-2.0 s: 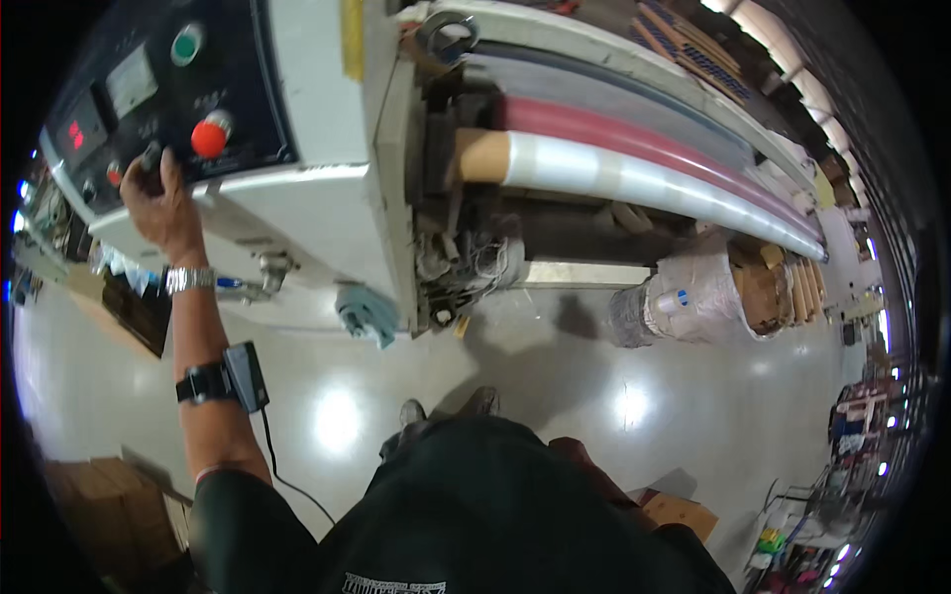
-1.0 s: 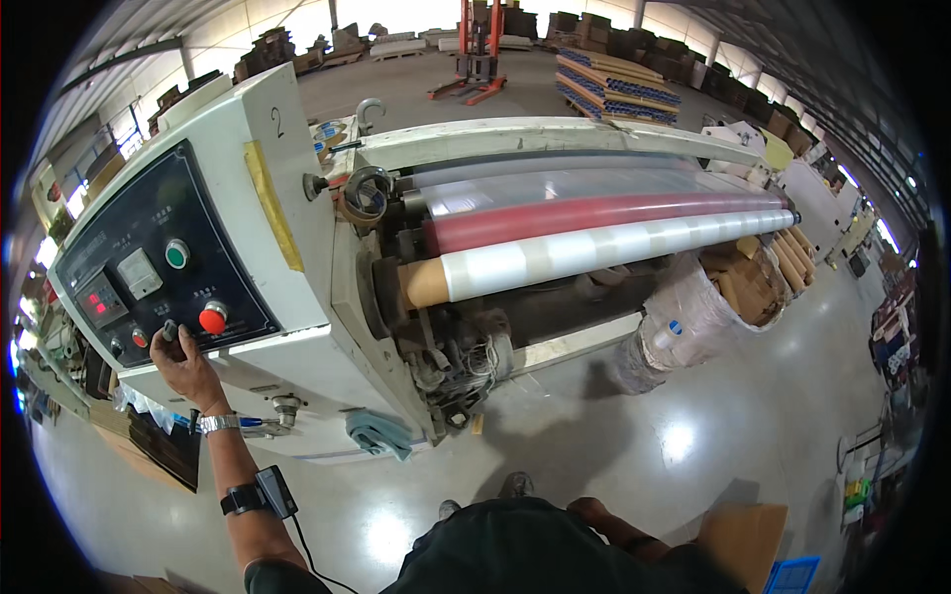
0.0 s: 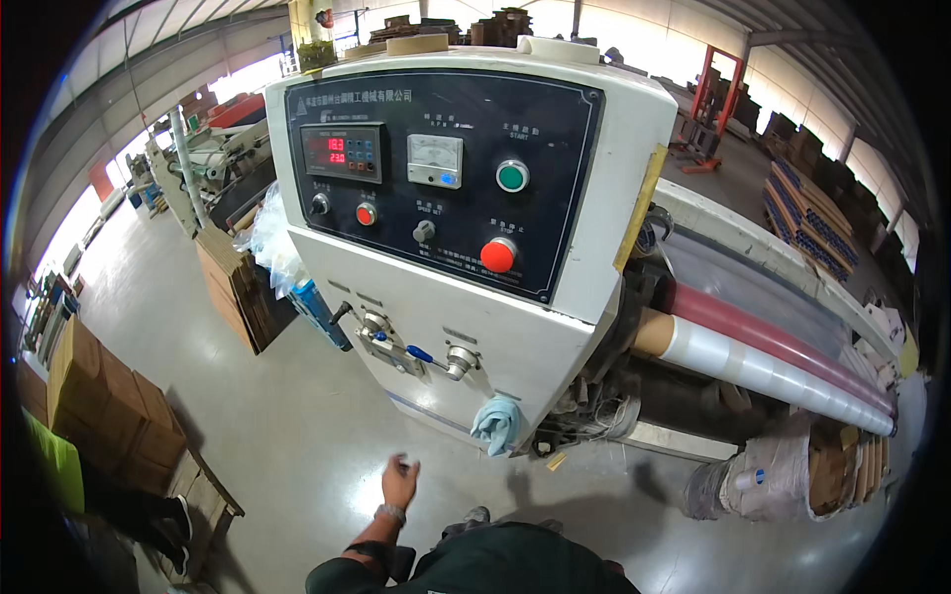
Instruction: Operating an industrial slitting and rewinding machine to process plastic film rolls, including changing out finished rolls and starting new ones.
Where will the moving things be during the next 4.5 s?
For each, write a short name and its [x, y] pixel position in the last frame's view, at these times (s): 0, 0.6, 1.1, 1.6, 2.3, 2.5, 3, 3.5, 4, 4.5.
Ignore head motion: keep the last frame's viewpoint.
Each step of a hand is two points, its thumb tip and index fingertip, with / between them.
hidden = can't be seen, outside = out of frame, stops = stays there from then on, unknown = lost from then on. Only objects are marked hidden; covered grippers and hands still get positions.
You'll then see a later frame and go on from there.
left hand: [418, 464]/[405, 457] [431, 499]/[425, 489] [508, 507]/[498, 497] [592, 501]/[582, 491] [645, 482]/[640, 473] [649, 485]/[640, 480] [718, 494]/[708, 490] [728, 504]/[719, 499] [759, 525]/[750, 523] [761, 536]/[753, 535]
right hand: [594, 563]/[595, 565] [578, 575]/[578, 574] [620, 591]/[615, 593] [667, 593]/outside [713, 567]/[708, 567] [739, 557]/[733, 559] [805, 514]/[801, 512] [823, 501]/[822, 494] [836, 507]/[834, 500] [842, 512]/[838, 505]

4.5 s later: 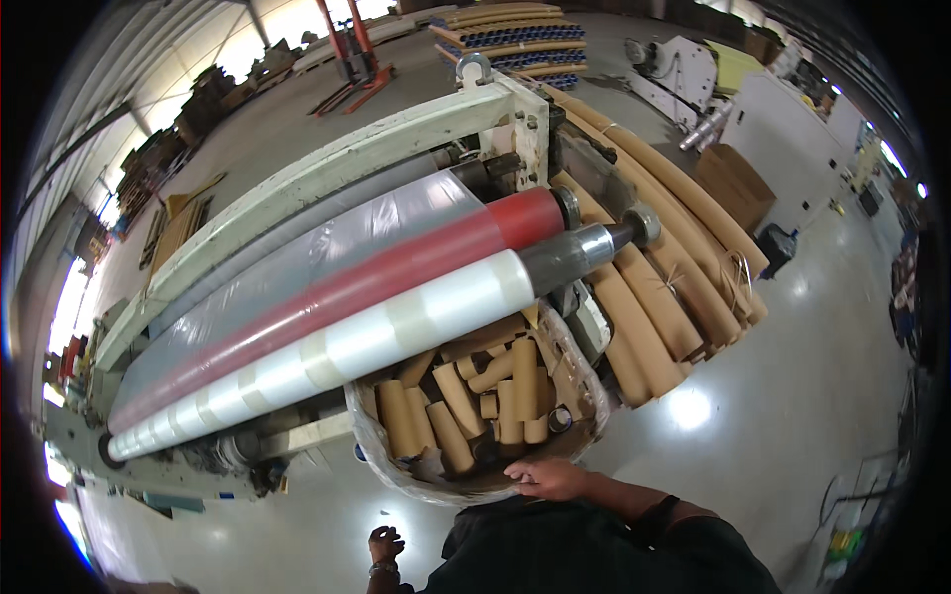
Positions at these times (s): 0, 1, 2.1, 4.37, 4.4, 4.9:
left hand: [394, 528]/[391, 526] [505, 527]/[496, 518] outside [115, 504]/[109, 497] [115, 502]/[109, 495] [116, 496]/[115, 493]
right hand: [519, 491]/[512, 471] [579, 508]/[565, 495] [361, 586]/[354, 576] [116, 502]/[112, 493] [116, 502]/[113, 493] [119, 498]/[121, 497]

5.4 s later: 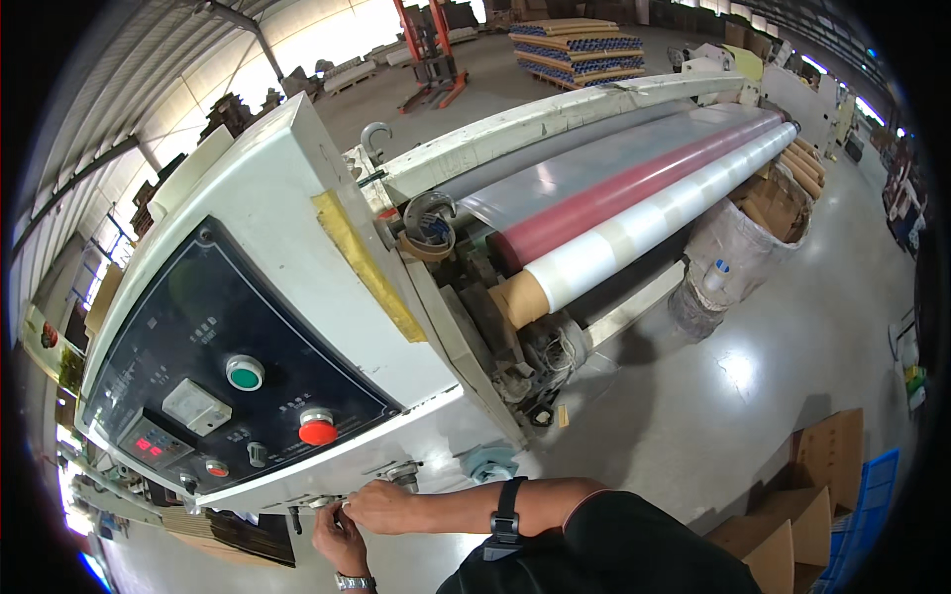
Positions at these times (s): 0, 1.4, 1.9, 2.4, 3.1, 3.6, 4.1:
white plastic film roll: [701, 187] [701, 187] [701, 187] [701, 187] [701, 182] [709, 185] [677, 267]
blue valve lever: [366, 493] [360, 500] [365, 492] [431, 470] hidden hidden hidden
left hand: [340, 513]/[340, 507] [342, 512]/[334, 508] [334, 509]/[332, 504] [277, 516]/[272, 507] [610, 331]/[600, 276] [612, 279]/[601, 223] [652, 257]/[629, 210]
right hand: [364, 514]/[367, 512] [356, 522]/[361, 520] [359, 513]/[364, 511] [421, 485]/[421, 477] [687, 393]/[682, 382] [733, 256]/[731, 238] [722, 201]/[706, 170]

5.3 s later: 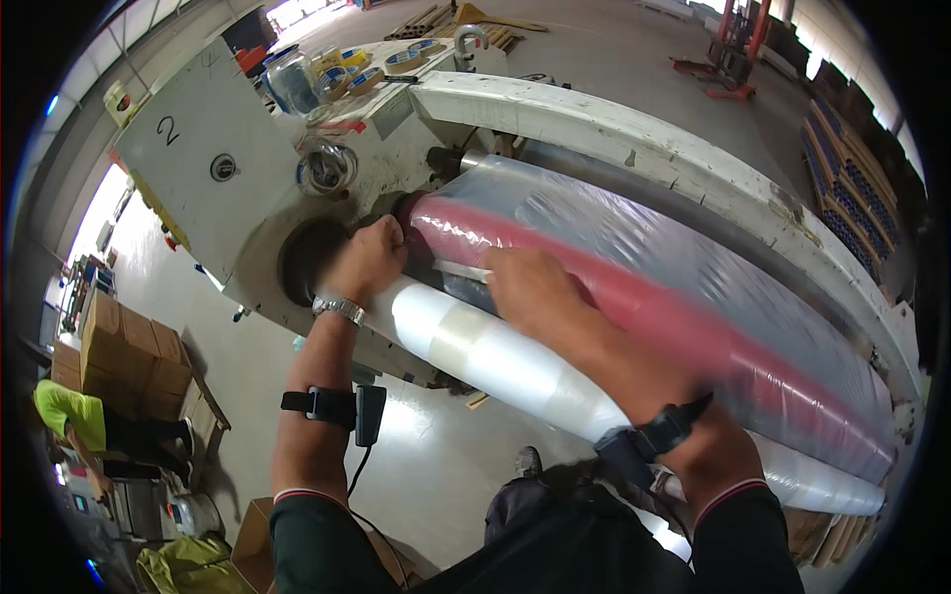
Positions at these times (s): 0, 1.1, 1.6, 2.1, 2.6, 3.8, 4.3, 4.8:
white plastic film roll: [632, 422] [708, 458] [789, 487] [800, 481] [748, 463] [601, 407] [588, 401] [865, 494]
metal knife: [475, 275] [828, 438] [877, 473] [877, 403] [848, 283] hidden hidden hidden
left hand: [397, 245]/[389, 235] [378, 267]/[372, 254] [634, 380]/[616, 366] [643, 388]/[638, 367] [738, 425]/[739, 414] [353, 289]/[371, 280] [384, 314]/[408, 297] [729, 496]/[728, 484]
right hand: [499, 278]/[498, 274] [811, 453]/[809, 454] [870, 482]/[868, 482] unknown

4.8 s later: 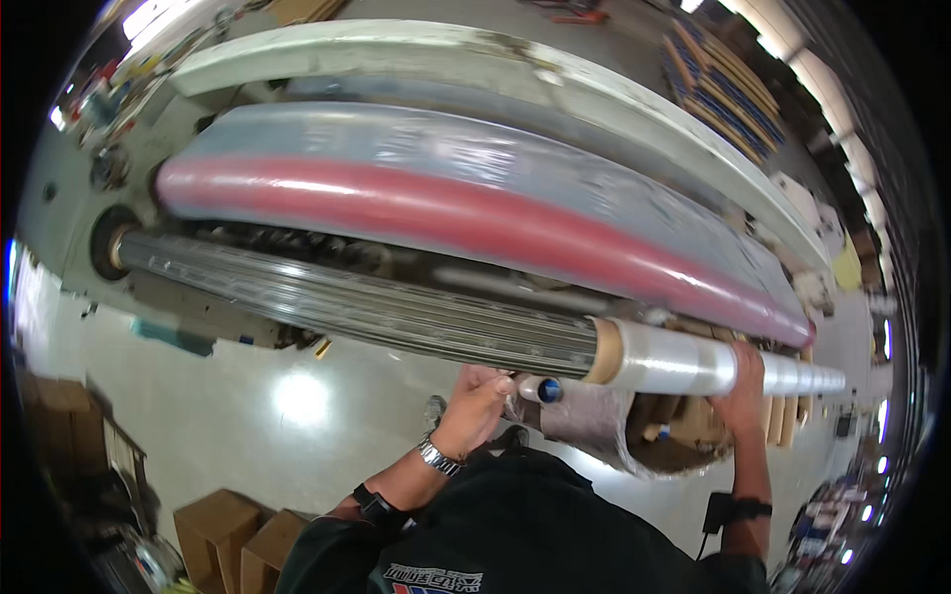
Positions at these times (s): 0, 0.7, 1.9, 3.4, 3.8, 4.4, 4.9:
white plastic film roll: [780, 376] [721, 324] [855, 406] hidden outside outside outside
left hand: [505, 385]/[509, 371] [547, 322]/[535, 290] [812, 380]/[808, 367] outside [700, 586]/[700, 592] outside outside
right hand: [711, 387]/[734, 341] [696, 467]/[724, 432] [837, 398]/[833, 384] outside outside outside outside

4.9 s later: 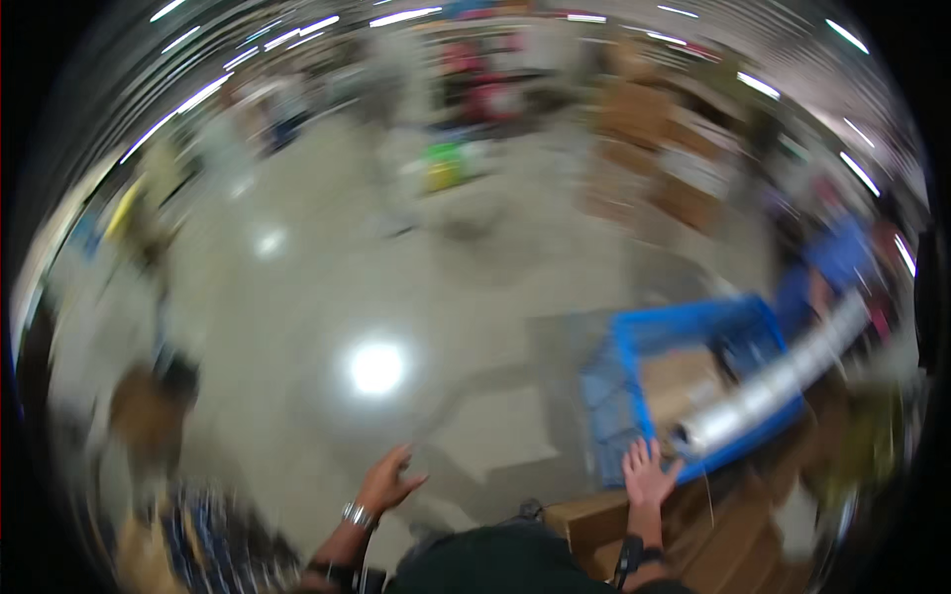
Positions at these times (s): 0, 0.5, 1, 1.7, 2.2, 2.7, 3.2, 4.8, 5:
long cardboard tube: hidden [150, 584] [135, 578] outside [138, 563] [98, 524] hidden hidden hidden
left hand: [430, 480]/[415, 447] [225, 587]/outside [197, 581]/[178, 583] [300, 583]/outside outside outside unknown
right hand: [680, 455]/[651, 439] [410, 423]/[414, 440] [233, 448]/[247, 451] outside [99, 509]/[101, 519] [74, 460]/[73, 466] [82, 490]/[82, 498] unknown

